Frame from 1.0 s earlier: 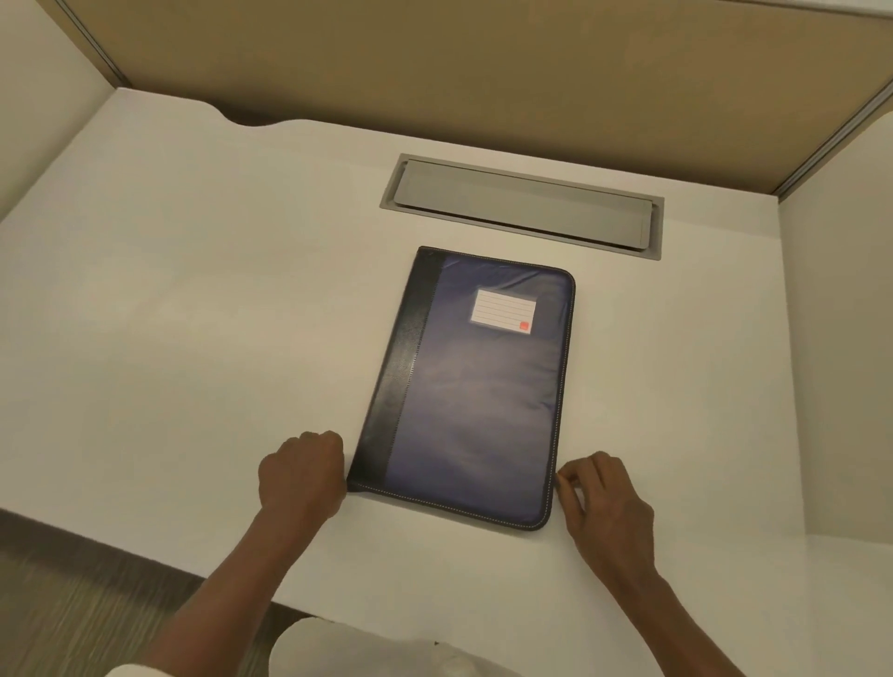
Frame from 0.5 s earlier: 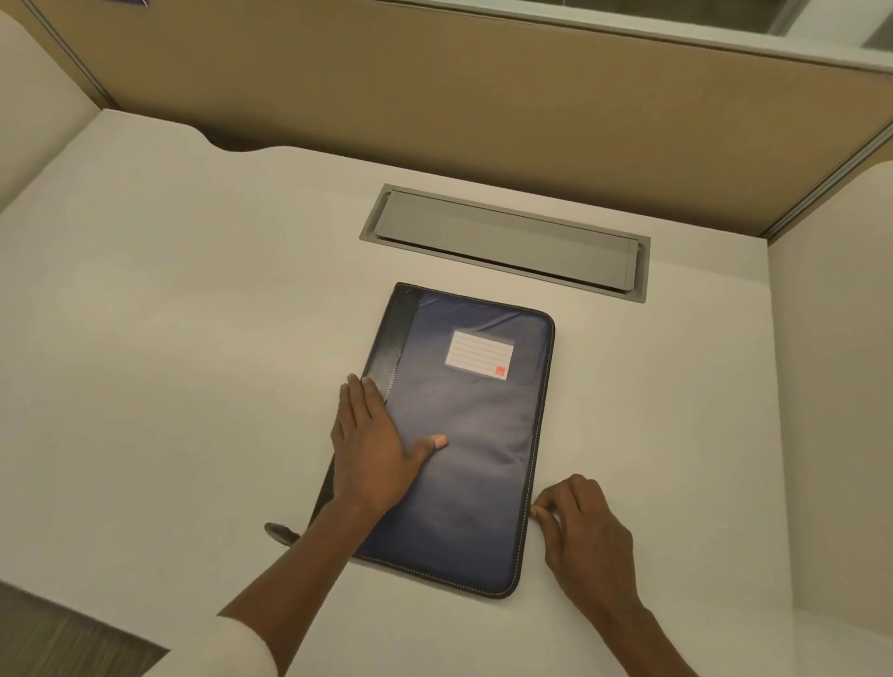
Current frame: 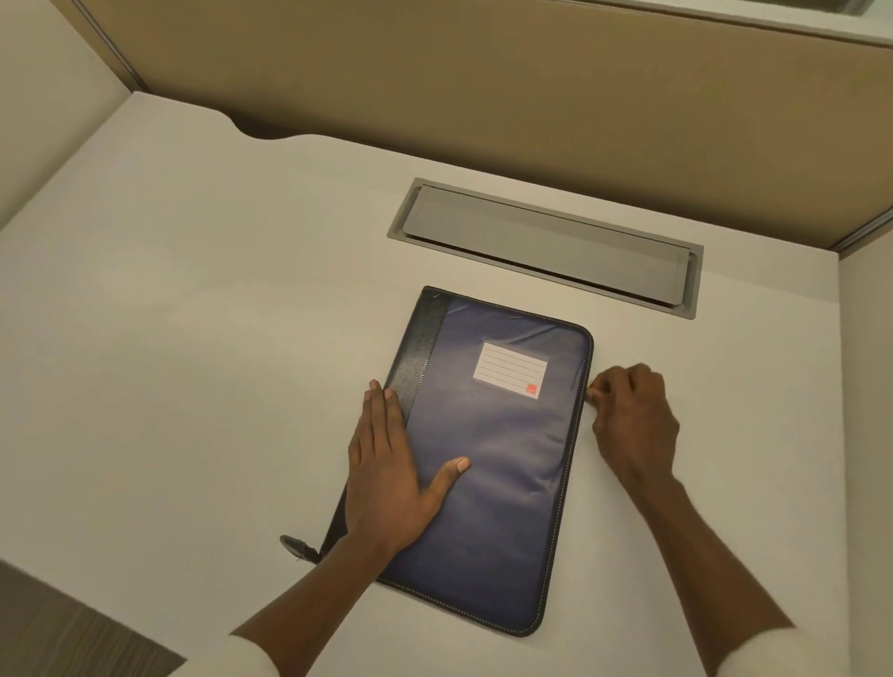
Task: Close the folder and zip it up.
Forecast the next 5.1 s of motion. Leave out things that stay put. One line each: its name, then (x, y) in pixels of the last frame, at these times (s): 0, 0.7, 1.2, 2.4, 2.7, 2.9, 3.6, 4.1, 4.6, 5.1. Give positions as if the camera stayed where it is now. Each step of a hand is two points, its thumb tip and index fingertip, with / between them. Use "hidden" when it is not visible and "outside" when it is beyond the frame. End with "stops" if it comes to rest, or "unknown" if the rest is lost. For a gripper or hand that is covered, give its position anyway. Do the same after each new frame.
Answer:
left hand: (463, 454)/(385, 388) (463, 452)/(388, 388) (466, 459)/(388, 388) (554, 343)/(540, 315) (543, 345)/(499, 301) (508, 334)/(423, 285) (508, 338)/(423, 294) stops
right hand: (600, 395)/(605, 394) (581, 322)/(578, 313) (574, 317)/(570, 310) (569, 316)/(567, 319) (581, 323)/(574, 320) (584, 328)/(578, 323) (594, 330)/(588, 328) (533, 307)/(528, 305) (461, 289)/(459, 288) (440, 283)/(432, 283)

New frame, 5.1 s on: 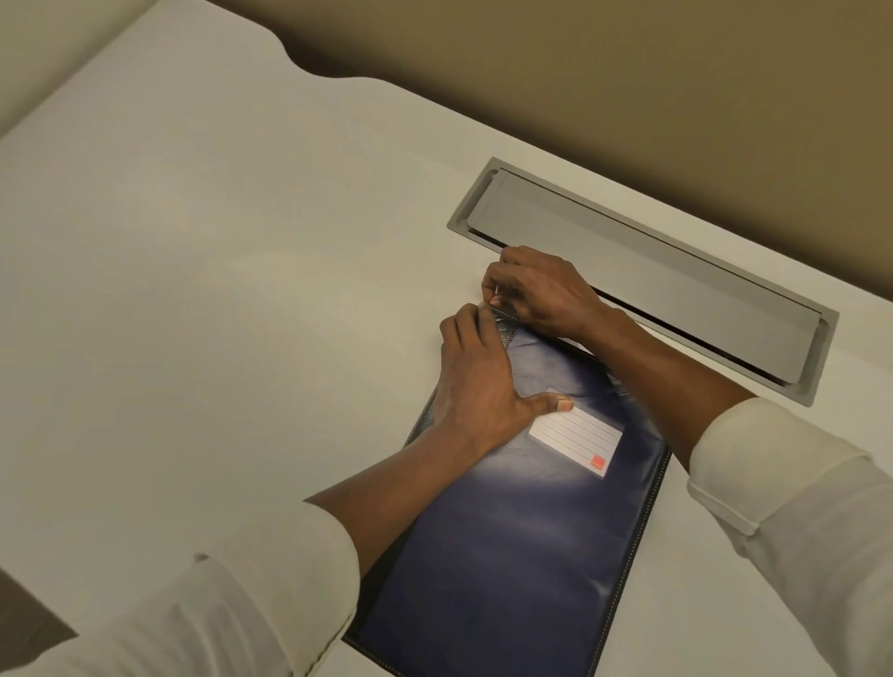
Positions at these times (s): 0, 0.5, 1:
navy blue zip folder: (515, 505) (503, 512) (492, 549)
left hand: (574, 394)/(486, 308) (540, 420)/(484, 318) (464, 570)/(448, 426)
right hand: (501, 298)/(492, 297) (565, 339)/(562, 323) (565, 572)/(610, 521)

